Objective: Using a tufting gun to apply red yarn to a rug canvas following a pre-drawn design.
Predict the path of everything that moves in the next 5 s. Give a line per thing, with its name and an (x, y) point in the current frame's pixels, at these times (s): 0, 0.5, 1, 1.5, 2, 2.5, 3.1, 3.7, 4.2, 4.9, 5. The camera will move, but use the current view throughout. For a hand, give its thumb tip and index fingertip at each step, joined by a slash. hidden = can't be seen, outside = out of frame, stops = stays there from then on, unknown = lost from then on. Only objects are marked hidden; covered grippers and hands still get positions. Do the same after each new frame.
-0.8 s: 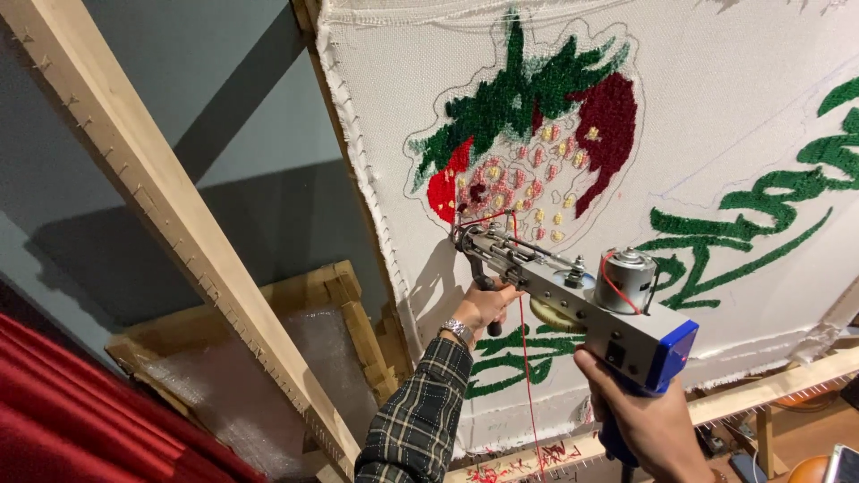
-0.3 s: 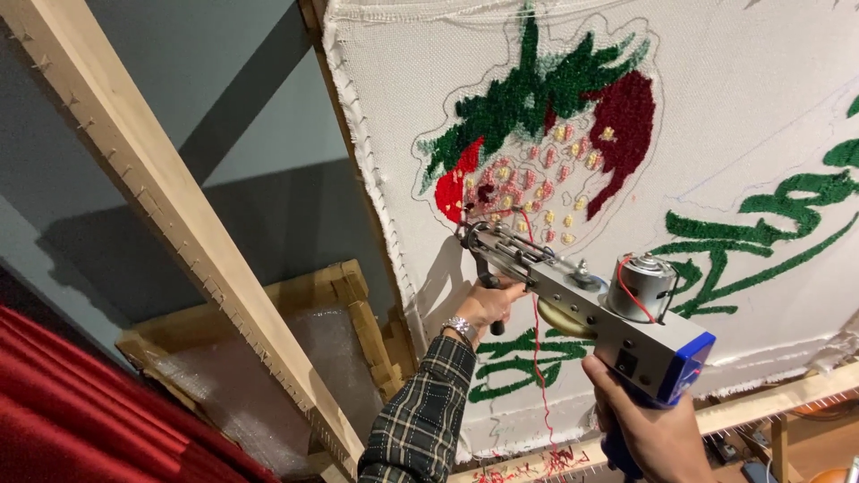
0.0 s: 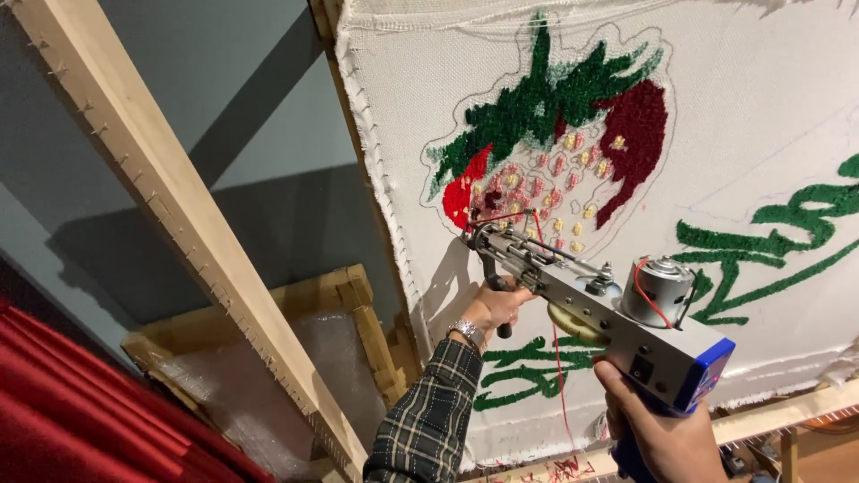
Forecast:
silver and blue tufting gun: (604, 315) (612, 309) (614, 309) (688, 343) (739, 365) (732, 363) (737, 368) (723, 362) stops
left hand: (537, 294)/(511, 302) (537, 283)/(514, 301) (537, 283)/(513, 296) (564, 318)/(552, 316) (485, 254)/(475, 252) (476, 243)/(475, 239) (490, 263)/(478, 259) (482, 218)/(471, 212) (466, 211)/(463, 206) stops
right hand: (599, 373)/(611, 392) (600, 364)/(628, 407) (612, 361)/(617, 374) (724, 413)/(688, 390) (778, 436)/(724, 418) (774, 438)/(719, 415) (778, 444)/(726, 422) (769, 445)/(717, 419) (771, 442)/(714, 422) stops

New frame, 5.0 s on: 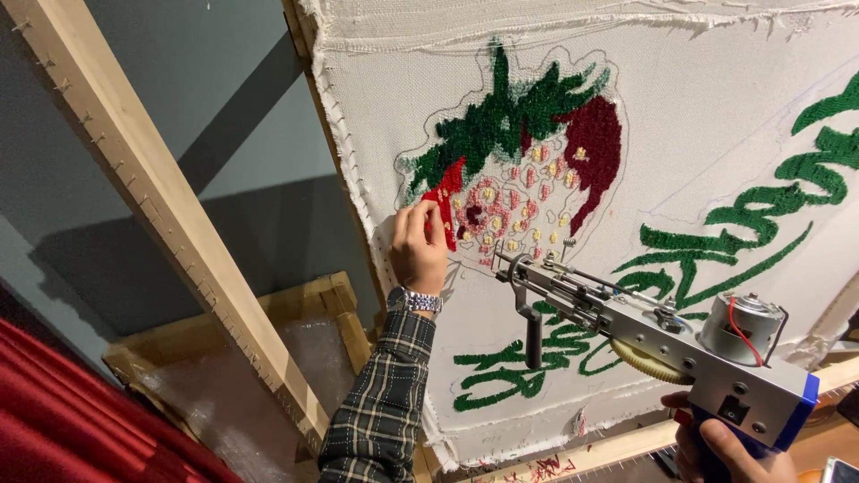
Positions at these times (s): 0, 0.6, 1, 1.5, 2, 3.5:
silver and blue tufting gun: (670, 346) (671, 349) (669, 351) (673, 354) (676, 356) (606, 451)
left hand: (434, 209)/(435, 205) (447, 215)/(440, 208) (435, 210)/(435, 204) (446, 213)/(442, 205) (457, 224)/(448, 225) (495, 460)/(506, 461)
right hand: (710, 415)/(666, 401) (709, 418)/(667, 403) (708, 418)/(665, 405) (712, 420)/(670, 408) (716, 424)/(674, 411) (791, 409)/(698, 404)

